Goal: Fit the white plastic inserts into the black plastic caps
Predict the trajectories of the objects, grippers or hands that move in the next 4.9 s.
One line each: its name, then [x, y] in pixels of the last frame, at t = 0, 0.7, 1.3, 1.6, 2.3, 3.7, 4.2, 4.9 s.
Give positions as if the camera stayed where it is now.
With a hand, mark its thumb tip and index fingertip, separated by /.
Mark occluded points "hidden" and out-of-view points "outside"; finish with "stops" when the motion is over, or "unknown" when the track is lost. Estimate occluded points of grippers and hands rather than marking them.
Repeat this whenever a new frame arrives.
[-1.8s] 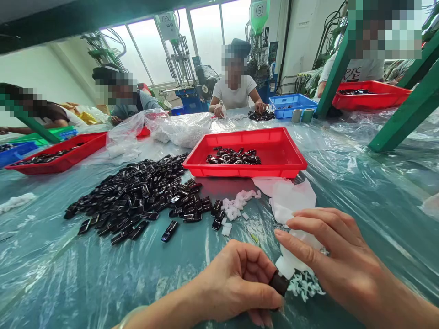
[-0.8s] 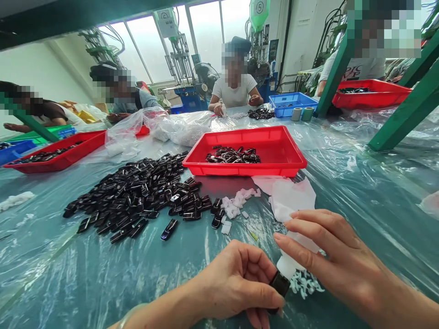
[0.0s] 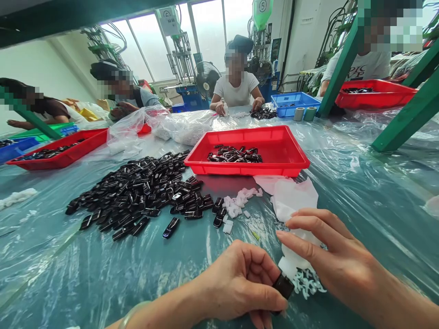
black plastic cap: [283, 287] [282, 285] [284, 287] [282, 283] [275, 276] [267, 269] stops
translucent squeeze bottle: [298, 253] [299, 256] [300, 258] [298, 250] [332, 187] stops
left hand: [296, 307]/[279, 282] [293, 305]/[279, 285] [296, 309]/[282, 288] [296, 304]/[280, 284] [287, 297]/[278, 280] [273, 285]/[266, 271] [272, 281]/[267, 271] [273, 285]/[269, 273]
right hand: [309, 242]/[283, 242] [311, 243]/[286, 246] [312, 240]/[285, 247] [312, 235]/[284, 238] [319, 187]/[319, 186] [263, 222]/[260, 228] [282, 266]/[264, 269] [283, 274]/[262, 273]

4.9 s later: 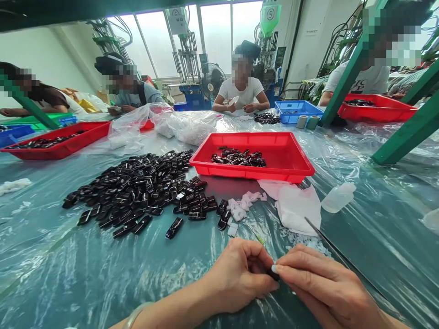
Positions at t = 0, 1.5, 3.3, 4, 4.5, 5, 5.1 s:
right hand: [293, 279]/[273, 277] [298, 270]/[309, 292] [271, 258]/[268, 252] unknown

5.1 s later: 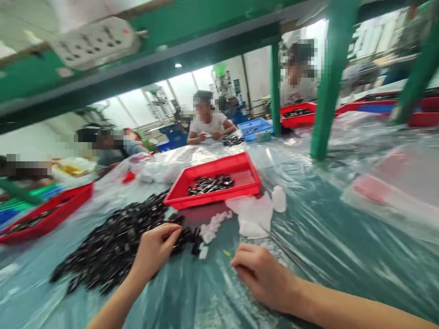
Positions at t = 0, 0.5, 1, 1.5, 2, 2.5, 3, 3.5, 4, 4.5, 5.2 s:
black plastic cap: hidden [191, 244] [198, 250] [225, 268] [221, 278] [221, 279] [219, 279] [219, 275] [212, 268] [214, 271] [217, 280]
long metal tweezers: [288, 253] [288, 253] [288, 253] [288, 253] [288, 253] [283, 252] [283, 241] [276, 243] [267, 244] stops
needle tool with green handle: [227, 253] [227, 253] [227, 253] [227, 253] [227, 253] [227, 253] [227, 253] [227, 253] hidden hidden [234, 260]
left hand: [180, 231]/[181, 231] [191, 259]/[200, 251] [195, 257]/[200, 241] [227, 267]/[233, 258] [227, 266]/[233, 273] [225, 268]/[230, 276] [224, 267]/[228, 276] [223, 265]/[225, 272] [215, 259]/[218, 263] [219, 269]/[223, 266] [224, 279]/[232, 275]
right hand: [234, 266]/[229, 276] [235, 271]/[232, 284] [237, 267]/[230, 271] [238, 277]/[219, 258] [239, 268]/[223, 254] [273, 242]/[282, 248] [288, 246]/[290, 249] [282, 245]/[285, 248] [237, 267]/[224, 270] [241, 264]/[236, 277] [239, 257]/[234, 269]

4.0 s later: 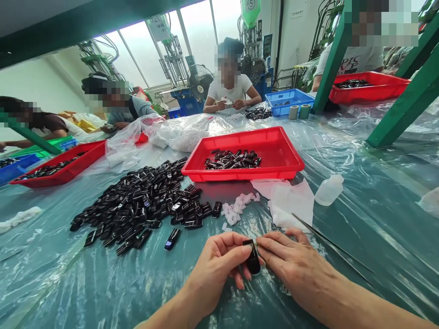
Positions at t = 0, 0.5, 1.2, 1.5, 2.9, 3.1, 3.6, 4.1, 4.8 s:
black plastic cap: [252, 257] [255, 261] [261, 274] [265, 277] [257, 267] [255, 261] [245, 246] [253, 253] [258, 264]
needle tool with green handle: hidden hidden [276, 251] [279, 263] [280, 253] [276, 254] hidden hidden hidden
left hand: [254, 246]/[254, 250] [261, 260]/[260, 254] [269, 273]/[271, 266] [272, 284]/[277, 273] [262, 255]/[262, 260] [259, 248]/[260, 256] [246, 236]/[244, 241] [254, 245]/[251, 248] [257, 251]/[254, 256]
right hand: [272, 255]/[255, 254] [277, 253]/[269, 266] [289, 251]/[280, 263] [291, 265]/[284, 283] [283, 250]/[277, 256] [280, 248]/[282, 262] [284, 266]/[269, 265] unknown

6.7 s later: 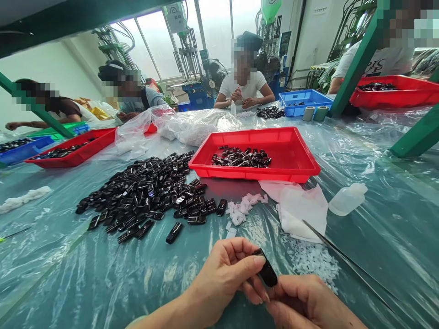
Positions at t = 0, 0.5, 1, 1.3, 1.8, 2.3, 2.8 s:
right hand: [266, 304]/[269, 323] [265, 301]/[268, 321] [265, 302]/[276, 322] [265, 300]/[278, 319] [265, 297]/[276, 319] [264, 297]/[277, 316] [267, 303]/[281, 318]

